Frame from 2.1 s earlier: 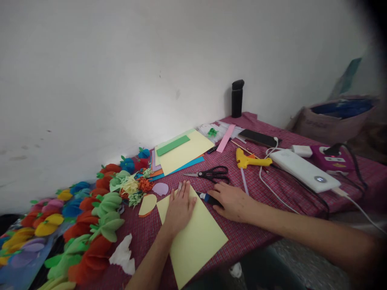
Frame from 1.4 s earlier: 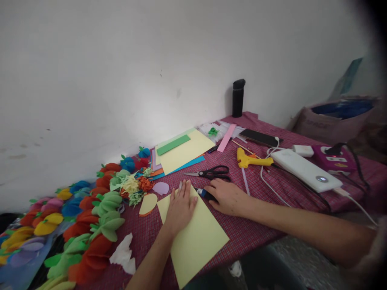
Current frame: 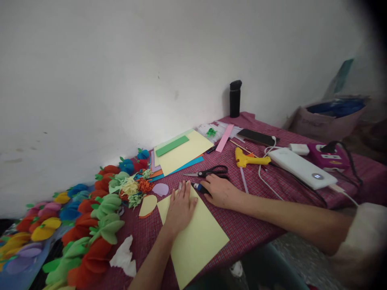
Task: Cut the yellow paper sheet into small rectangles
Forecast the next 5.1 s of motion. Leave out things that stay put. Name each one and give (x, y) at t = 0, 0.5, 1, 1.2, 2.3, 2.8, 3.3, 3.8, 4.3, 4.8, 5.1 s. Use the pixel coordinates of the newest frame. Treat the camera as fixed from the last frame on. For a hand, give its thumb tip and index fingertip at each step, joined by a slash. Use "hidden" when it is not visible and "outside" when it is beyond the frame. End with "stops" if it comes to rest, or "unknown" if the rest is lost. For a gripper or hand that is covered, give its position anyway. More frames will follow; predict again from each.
blue and black utility knife: (203, 190) (221, 168) (213, 158) (209, 158) (219, 163) stops
flat pale yellow paper sheet: (194, 234) (194, 234) (194, 234) (194, 234) (194, 232) (202, 236) (195, 222) (199, 223) (188, 212) (184, 218) (195, 204)
creased pale yellow paper sheet: hidden hidden hidden hidden hidden (176, 247) (173, 239) (174, 233) (166, 220) (164, 213) (169, 192)
right hand: (206, 193)/(203, 185) (224, 175)/(220, 166) (215, 162)/(216, 158) (211, 161)/(211, 157) (185, 187)/(185, 186) (194, 187)/(193, 187) (195, 180)/(193, 171) (199, 186)/(200, 187) (195, 181)/(193, 181) (193, 181)/(191, 178) (196, 169)/(196, 168)

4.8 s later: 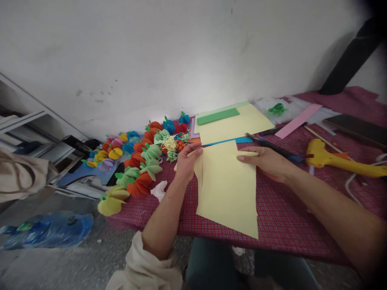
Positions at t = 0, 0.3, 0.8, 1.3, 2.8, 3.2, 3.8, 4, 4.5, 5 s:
flat pale yellow paper sheet: (227, 188) (241, 181) (253, 191) (250, 199) (261, 216) stops
creased pale yellow paper sheet: (199, 176) (207, 159) (206, 160) (194, 139) (229, 162) (231, 166) (233, 170) (230, 165) (234, 174) (233, 175)
left hand: (203, 150)/(201, 144) (212, 155)/(214, 152) (198, 148)/(200, 148) (182, 143)/(182, 139) (211, 156)/(213, 156) (211, 158)/(215, 157) (215, 165)/(220, 161) (213, 163)/(217, 159) (213, 162)/(216, 157) (210, 161)/(209, 162)
right hand: (240, 158)/(236, 154) (247, 147)/(245, 145) (246, 151)/(244, 152) (241, 157)/(237, 155) unknown

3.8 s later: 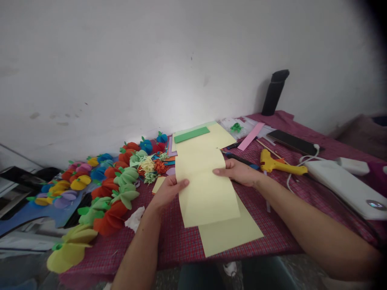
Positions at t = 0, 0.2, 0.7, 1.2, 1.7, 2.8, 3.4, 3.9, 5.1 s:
creased pale yellow paper sheet: (205, 185) (202, 180) (206, 188) (205, 190) (206, 191) (206, 194) (205, 211) (206, 212) (209, 214)
left hand: (189, 183)/(194, 178) (187, 181)/(191, 177) (187, 180)/(190, 174) (185, 180)/(184, 181) (184, 183)/(185, 184) (178, 175)/(186, 175) (199, 194)/(199, 202) (200, 193)/(199, 202) (204, 194)/(200, 204)
right hand: (217, 172)/(212, 177) (217, 172)/(213, 174) (217, 173)/(210, 173) (218, 174)/(212, 174) (220, 176)/(216, 178) (216, 179)/(213, 181) (215, 197)/(209, 196) (215, 197)/(209, 196) (207, 193)/(212, 198)

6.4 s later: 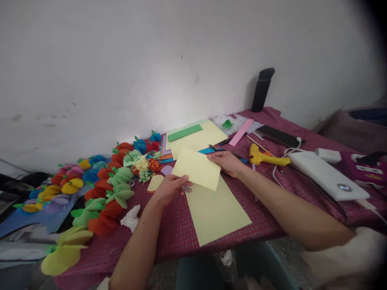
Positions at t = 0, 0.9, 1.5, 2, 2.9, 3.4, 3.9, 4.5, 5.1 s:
creased pale yellow paper sheet: (197, 168) (188, 166) (188, 166) (192, 168) (205, 178) (204, 179) (204, 178) (200, 176) (197, 171)
left hand: (189, 177)/(191, 183) (188, 176)/(190, 175) (187, 175)/(190, 176) (192, 177)/(194, 183) (194, 179)/(194, 188) (194, 179)/(189, 190) (198, 180)/(198, 186) (196, 179)/(198, 182) (192, 175)/(193, 179)
right hand: (207, 158)/(206, 160) (210, 157)/(208, 160) (208, 157)/(209, 161) (206, 158)/(203, 161) (210, 157)/(208, 159) (208, 163)/(203, 164) (206, 161)/(204, 164) (206, 168)/(203, 170) (207, 169)/(204, 174)

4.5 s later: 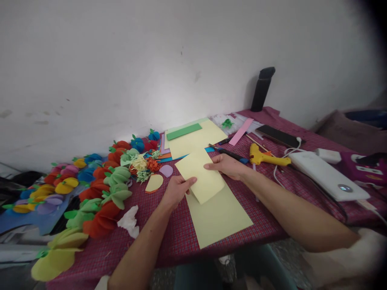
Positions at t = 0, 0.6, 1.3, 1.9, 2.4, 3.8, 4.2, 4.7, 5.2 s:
creased pale yellow paper sheet: (200, 176) (196, 171) (205, 177) (207, 180) (202, 176) (187, 166) (189, 168) (195, 168) (207, 227)
left hand: (196, 179)/(197, 182) (192, 175)/(193, 179) (200, 181)/(198, 191) (202, 184)/(201, 193) (196, 179)/(196, 186) (182, 171)/(183, 174) (185, 172)/(186, 176) (183, 170)/(186, 169) (198, 197)/(199, 204)
right hand: (207, 168)/(203, 170) (207, 169)/(204, 174) (207, 164)/(203, 166) (211, 153)/(213, 159) (208, 160)/(207, 166) (211, 167)/(212, 169) (209, 168)/(209, 173) (208, 167)/(207, 172) (216, 211)/(217, 210)

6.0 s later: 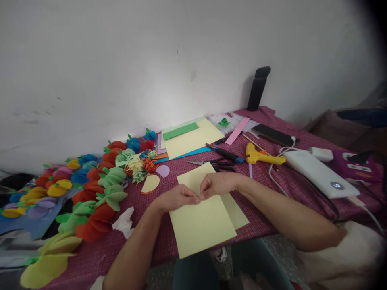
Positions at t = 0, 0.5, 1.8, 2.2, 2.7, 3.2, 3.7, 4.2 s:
flat pale yellow paper sheet: (209, 191) (209, 191) (209, 191) (209, 191) (209, 191) (215, 198) (185, 157) (180, 159)
creased pale yellow paper sheet: (201, 223) (207, 208) (207, 222) (204, 215) (188, 214) (197, 228) (191, 224) (191, 219)
left hand: (200, 202)/(189, 210) (187, 196)/(186, 204) (207, 202)/(211, 204) (188, 188)/(187, 191) (174, 187)/(171, 189) (191, 195)/(190, 196) (178, 191)/(177, 190) (181, 189)/(182, 185)
right hand: (203, 200)/(209, 202) (214, 187)/(218, 188) (212, 208)/(217, 216) (222, 206)/(230, 212) (228, 185)/(232, 193) (214, 179)/(216, 178) (200, 145)/(202, 148) (189, 195)/(195, 202)

